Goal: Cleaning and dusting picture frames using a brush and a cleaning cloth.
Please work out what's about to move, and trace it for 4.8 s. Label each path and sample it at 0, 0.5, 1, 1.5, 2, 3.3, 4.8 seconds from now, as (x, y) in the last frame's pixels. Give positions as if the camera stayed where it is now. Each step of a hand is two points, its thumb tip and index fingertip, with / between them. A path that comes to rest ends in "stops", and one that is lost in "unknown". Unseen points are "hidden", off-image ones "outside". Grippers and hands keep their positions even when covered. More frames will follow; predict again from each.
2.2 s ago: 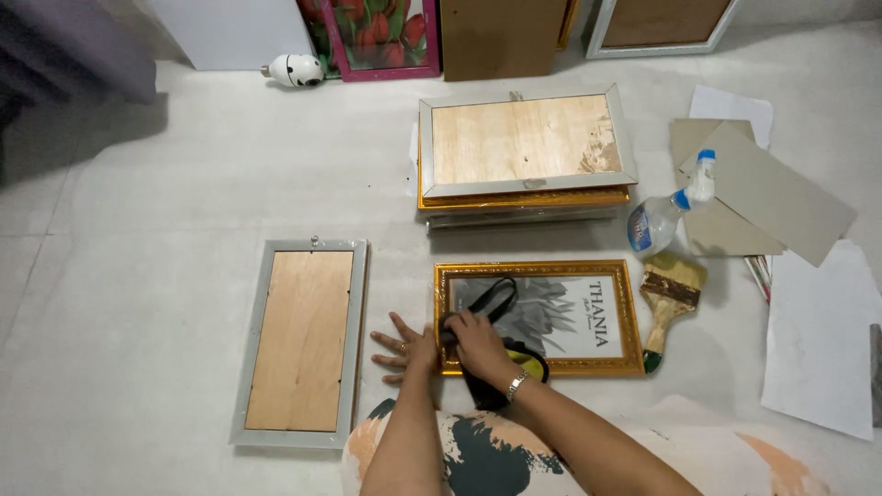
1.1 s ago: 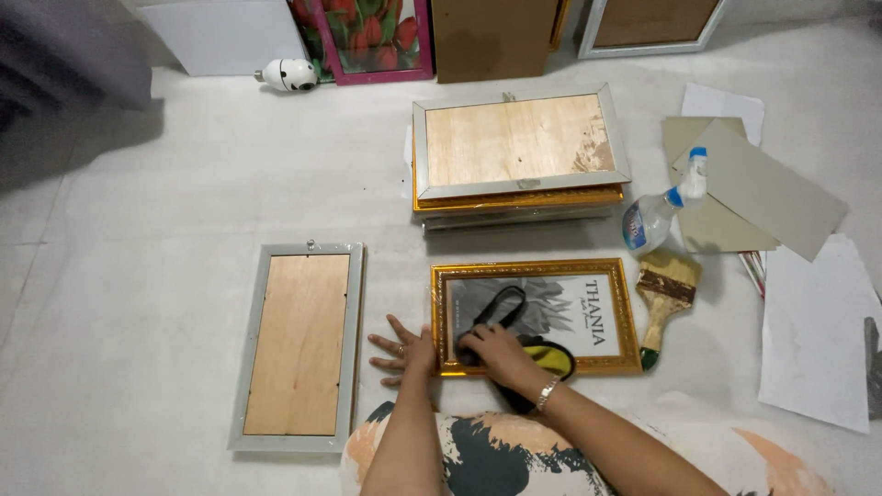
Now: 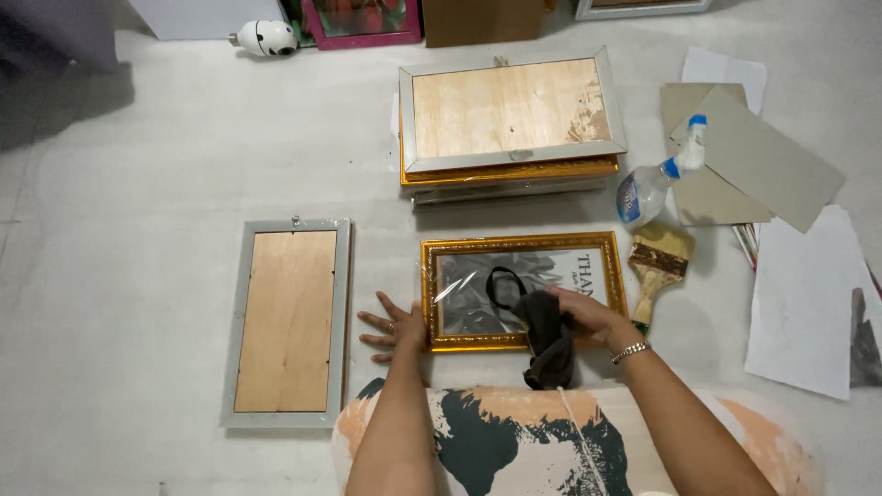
black and yellow cleaning cloth: (544, 335) (527, 332) (599, 298) (490, 327) (462, 322) (432, 269) (440, 307)
right hand: (554, 309)/(538, 290) (529, 301)/(526, 293) (599, 303)/(613, 273) (492, 335)/(492, 304) (447, 357)/(439, 327) (427, 285)/(416, 256) (445, 331)/(424, 302)

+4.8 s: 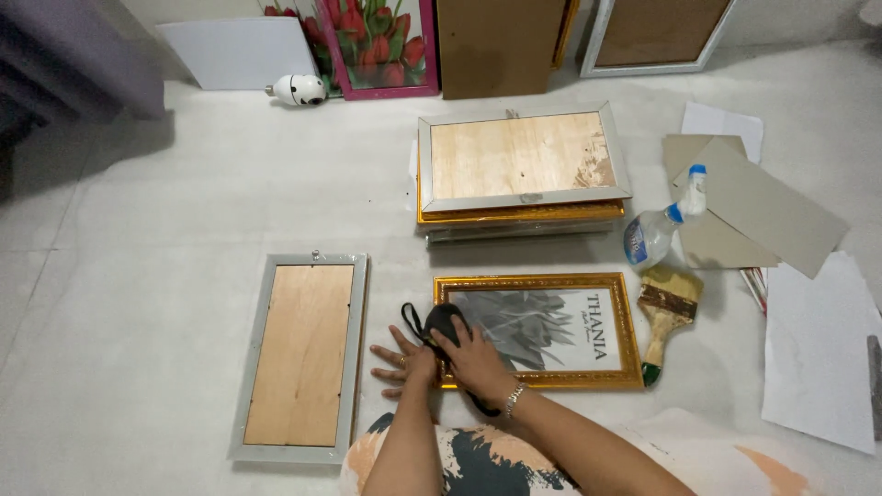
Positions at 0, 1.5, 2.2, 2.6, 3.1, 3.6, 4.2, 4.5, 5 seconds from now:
black and yellow cleaning cloth: (449, 336) (609, 347) (465, 361) (591, 360) (500, 362) (495, 359) (535, 328) (447, 335) (618, 304)
right hand: (454, 361)/(434, 331) (628, 363)/(613, 350) (465, 385)/(453, 365) (601, 380)/(582, 358) (506, 390)/(494, 362) (508, 378)/(494, 360) (525, 343)/(522, 322) (447, 355)/(434, 332) (609, 318)/(609, 291)

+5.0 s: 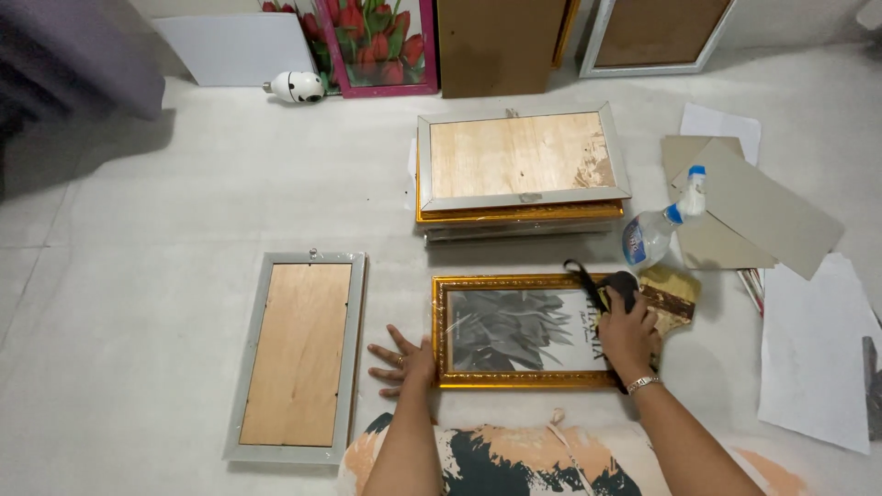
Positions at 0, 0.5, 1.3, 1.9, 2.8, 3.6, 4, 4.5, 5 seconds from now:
black and yellow cleaning cloth: (619, 303) (451, 336) (462, 360) (470, 322) (518, 355) (563, 350) (568, 289) (586, 358) (594, 282)
right hand: (610, 317)/(610, 290) (449, 361)/(435, 335) (471, 386)/(450, 366) (476, 345)/(457, 320) (524, 382)/(504, 358) (566, 372)/(547, 348) (564, 302)/(555, 274) (597, 380)/(574, 355) (587, 292)/(581, 264)

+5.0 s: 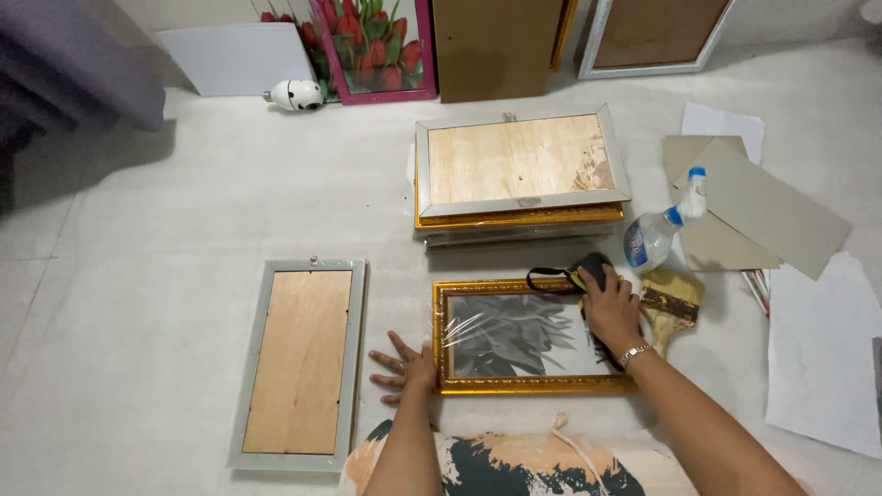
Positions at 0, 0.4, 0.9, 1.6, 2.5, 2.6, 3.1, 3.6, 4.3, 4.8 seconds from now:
black and yellow cleaning cloth: (594, 287) (607, 362) (605, 289) (608, 313) (591, 320) (590, 296) (539, 369) (520, 319) (505, 300) (469, 340)
right hand: (588, 297)/(582, 269) (614, 386)/(591, 362) (597, 298)/(593, 270) (599, 326)/(597, 296) (590, 326)/(578, 296) (583, 302)/(577, 271) (551, 381)/(524, 370) (521, 337)/(502, 315) (502, 310)/(489, 290) (472, 356)/(455, 342)

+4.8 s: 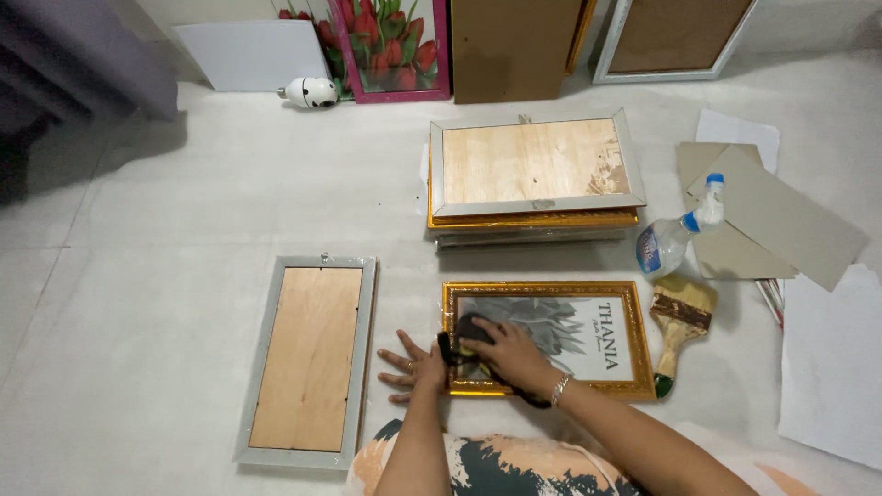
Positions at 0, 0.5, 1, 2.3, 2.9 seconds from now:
black and yellow cleaning cloth: (478, 340) (471, 372) (467, 303) (523, 362) (534, 363)
right hand: (482, 357)/(464, 342) (473, 395)/(450, 368) (459, 314)/(447, 292) (520, 377)/(503, 359) (537, 387)/(516, 366)

